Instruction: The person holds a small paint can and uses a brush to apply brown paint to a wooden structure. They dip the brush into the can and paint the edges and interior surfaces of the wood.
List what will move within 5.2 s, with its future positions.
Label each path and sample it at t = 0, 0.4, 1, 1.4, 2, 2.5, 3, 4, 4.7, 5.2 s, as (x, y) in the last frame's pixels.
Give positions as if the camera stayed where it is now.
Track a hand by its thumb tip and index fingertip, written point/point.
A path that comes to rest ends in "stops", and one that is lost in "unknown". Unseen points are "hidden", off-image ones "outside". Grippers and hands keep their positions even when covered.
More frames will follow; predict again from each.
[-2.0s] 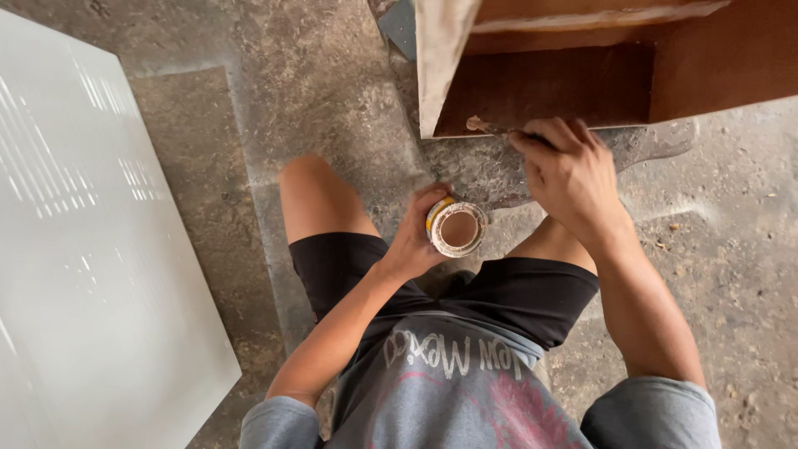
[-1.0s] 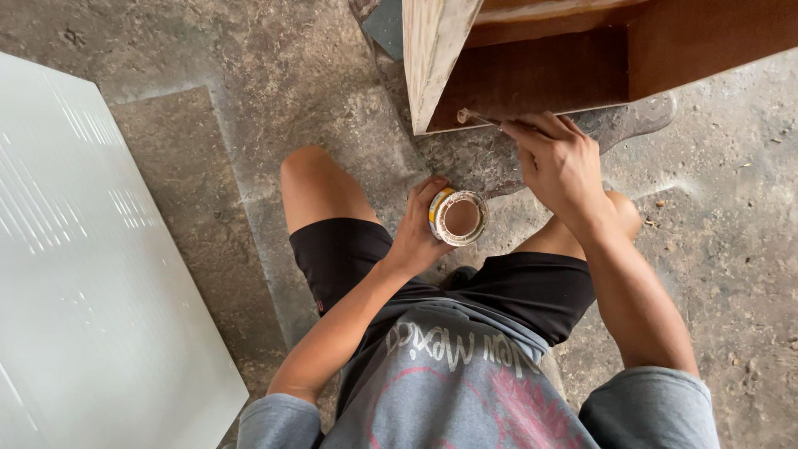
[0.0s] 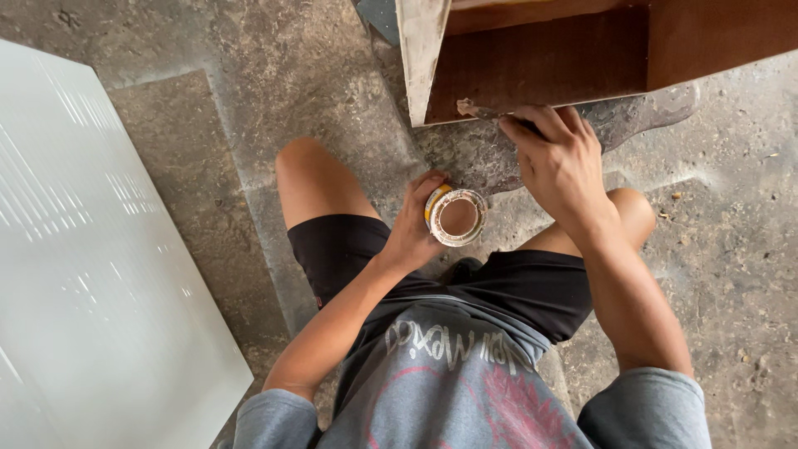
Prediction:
metal knife with black handle: (516, 120) (518, 117) (518, 120) (513, 118) (520, 121) (514, 121) (523, 120) (525, 111) (519, 110) (523, 105)
right hand: (526, 142)/(509, 122) (529, 139)/(512, 124) (527, 136)/(511, 125) (530, 138)/(507, 123) (529, 140)/(509, 123) (527, 144)/(504, 124) (530, 131)/(510, 113) (538, 132)/(521, 113) (531, 129)/(510, 106) (538, 127)/(516, 106)

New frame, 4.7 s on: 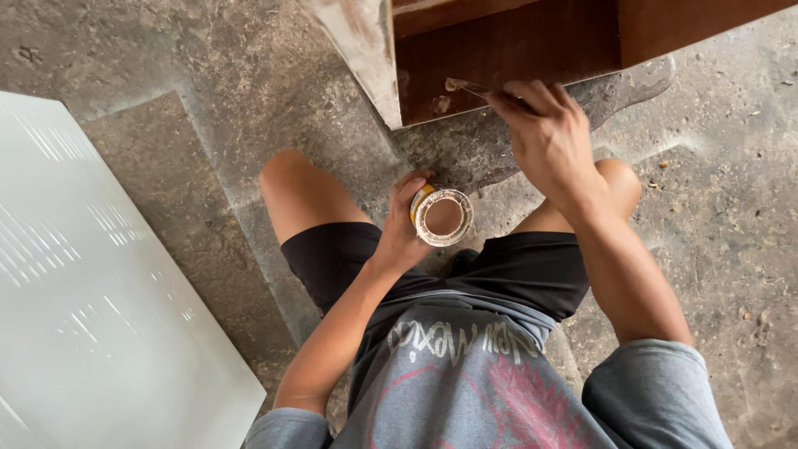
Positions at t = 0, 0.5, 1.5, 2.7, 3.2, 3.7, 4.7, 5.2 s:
small open can with yellow and brown label: (440, 216) (445, 214) (446, 215) (450, 206) (455, 207) (487, 183) (503, 161) (515, 162)
metal knife with black handle: (504, 96) (507, 91) (469, 124) (469, 113) (484, 106) (641, 189) (620, 205) (617, 208)
left hand: (461, 226)/(423, 175) (464, 229)/(427, 177) (462, 227)/(427, 178) (468, 218)/(432, 169) (471, 215)/(442, 168) (495, 198)/(478, 147) (518, 200)/(486, 132) (531, 198)/(498, 129)
right hand: (518, 114)/(494, 93) (525, 112)/(499, 93) (487, 146)/(461, 125) (483, 139)/(460, 116) (497, 134)/(472, 109) (664, 211)/(650, 184) (623, 234)/(624, 198) (620, 235)/(620, 195)

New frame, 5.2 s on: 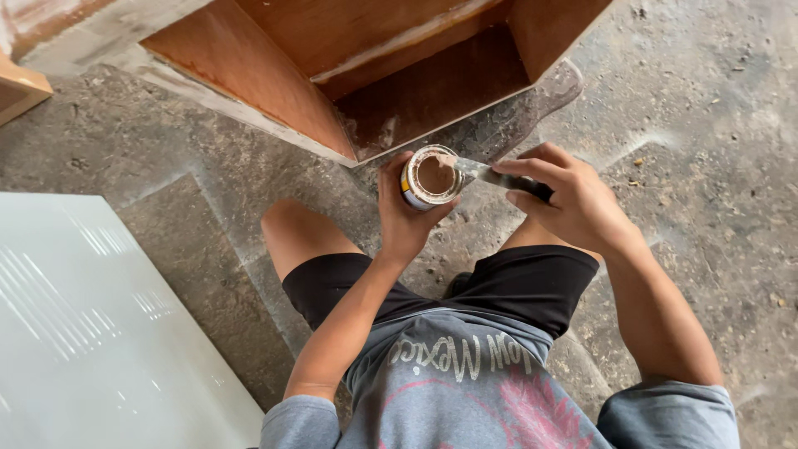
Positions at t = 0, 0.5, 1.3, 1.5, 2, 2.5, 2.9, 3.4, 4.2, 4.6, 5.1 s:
small open can with yellow and brown label: (431, 176) (430, 175) (420, 178) (417, 176) (416, 173) (420, 171) (423, 165) (413, 172) (406, 175) (403, 175) (409, 171)
metal knife with black handle: (501, 178) (488, 182) (530, 102) (530, 99) (521, 95) (528, 90) (513, 104) (504, 108) (488, 95) (491, 75) (471, 102)
left hand: (455, 199)/(409, 156) (456, 196)/(409, 153) (450, 193)/(398, 155) (448, 190)/(392, 155) (447, 187)/(392, 152) (453, 185)/(399, 149) (454, 182)/(398, 144) (446, 184)/(393, 149) (436, 188)/(383, 153) stops
right hand: (513, 197)/(497, 168) (493, 192)/(483, 168) (538, 118)/(532, 95) (537, 119)/(530, 100) (522, 114)/(515, 100) (528, 110)/(520, 91) (518, 132)/(508, 111) (517, 127)/(505, 109) (499, 118)/(479, 95) (503, 99)/(492, 75) (485, 125)/(470, 107)

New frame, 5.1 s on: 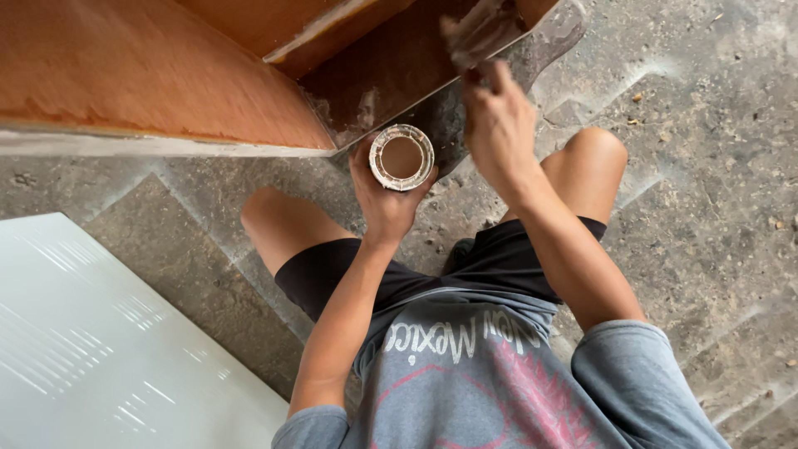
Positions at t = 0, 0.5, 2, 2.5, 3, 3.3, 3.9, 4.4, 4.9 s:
metal knife with black handle: (471, 70) (485, 51) (508, 20) (507, 11) (502, 20) (473, 49) (494, 34) (474, 53) (477, 50)
right hand: (487, 97)/(470, 77) (489, 71)/(471, 46) (519, 60)/(500, 34) (514, 56)/(502, 11) (507, 68)/(497, 28) (479, 70)/(463, 40) (487, 61)/(483, 30) (480, 70)/(466, 44) (485, 67)/(466, 36)

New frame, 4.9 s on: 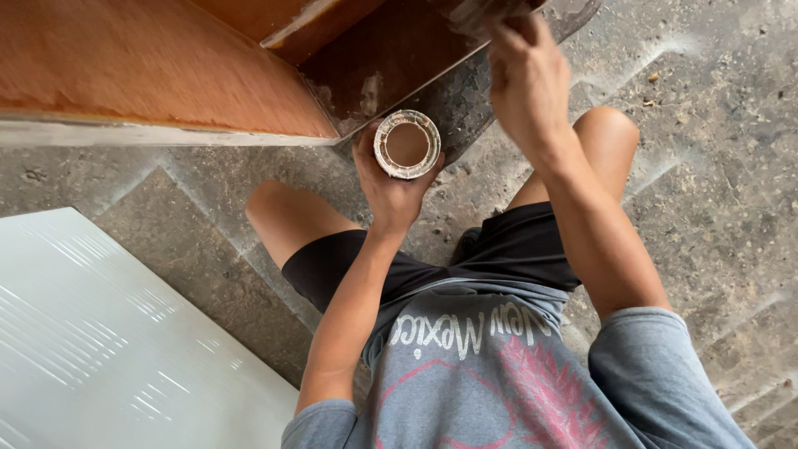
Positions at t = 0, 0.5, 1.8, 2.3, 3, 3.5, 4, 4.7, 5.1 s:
small open can with yellow and brown label: (407, 145) (403, 148) (395, 155) (394, 149) (393, 144) (391, 141) (414, 143) (421, 151) (422, 160)
metal knife with black handle: (495, 27) (490, 24) (469, 88) (479, 86) (510, 60) (535, 17) (447, 160) (498, 160) (491, 160)
left hand: (440, 157)/(375, 125) (438, 157)/(373, 128) (432, 168)/(366, 135) (432, 161)/(365, 129) (430, 157)/(363, 123) (432, 153)/(362, 120) (439, 154)/(377, 122) (446, 159)/(385, 130) (442, 163)/(395, 141)
right hand: (503, 47)/(483, 12) (508, 53)/(484, 17) (485, 106)/(471, 86) (501, 102)/(490, 78) (525, 82)/(515, 60) (549, 55)/(534, 33) (488, 189)/(461, 168) (507, 168)/(499, 151) (512, 168)/(502, 152)

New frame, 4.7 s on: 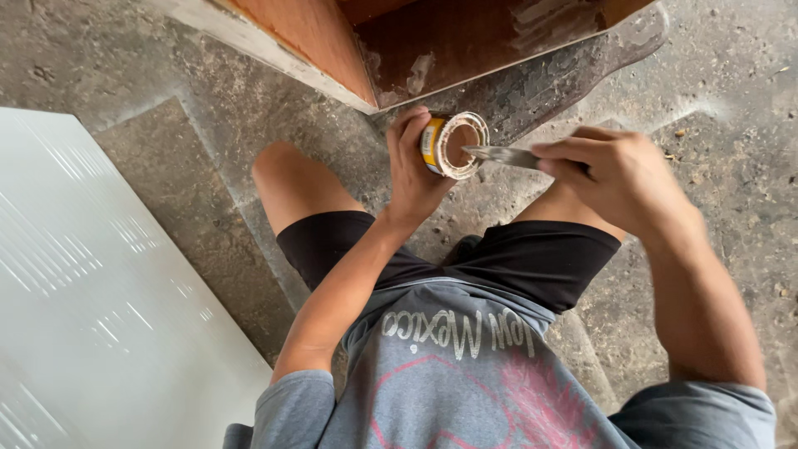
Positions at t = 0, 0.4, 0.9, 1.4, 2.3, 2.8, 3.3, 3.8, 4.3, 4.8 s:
small open can with yellow and brown label: (454, 146) (453, 154) (449, 155) (453, 156) (451, 151) (448, 148) (448, 142) (452, 137) (468, 125) (458, 127)
metal knife with black handle: (531, 158) (529, 155) (542, 160) (532, 163) (490, 148) (531, 154) (522, 158) (518, 159) (538, 147) (522, 141)
left hand: (474, 160)/(425, 118) (469, 163)/(435, 129) (463, 157)/(422, 131) (469, 162)/(426, 133) (471, 157)/(432, 130) (468, 153)/(415, 122) (469, 150)/(413, 118) (475, 143)/(417, 110) (496, 135)/(438, 94) (490, 143)/(429, 106)
right hand: (540, 167)/(533, 151) (549, 164)/(540, 148) (545, 158)/(561, 160) (560, 182)/(548, 147) (507, 165)/(501, 142) (544, 168)/(543, 146) (530, 169)/(522, 147) (527, 179)/(521, 144) (547, 168)/(544, 126) (544, 161)/(540, 135)

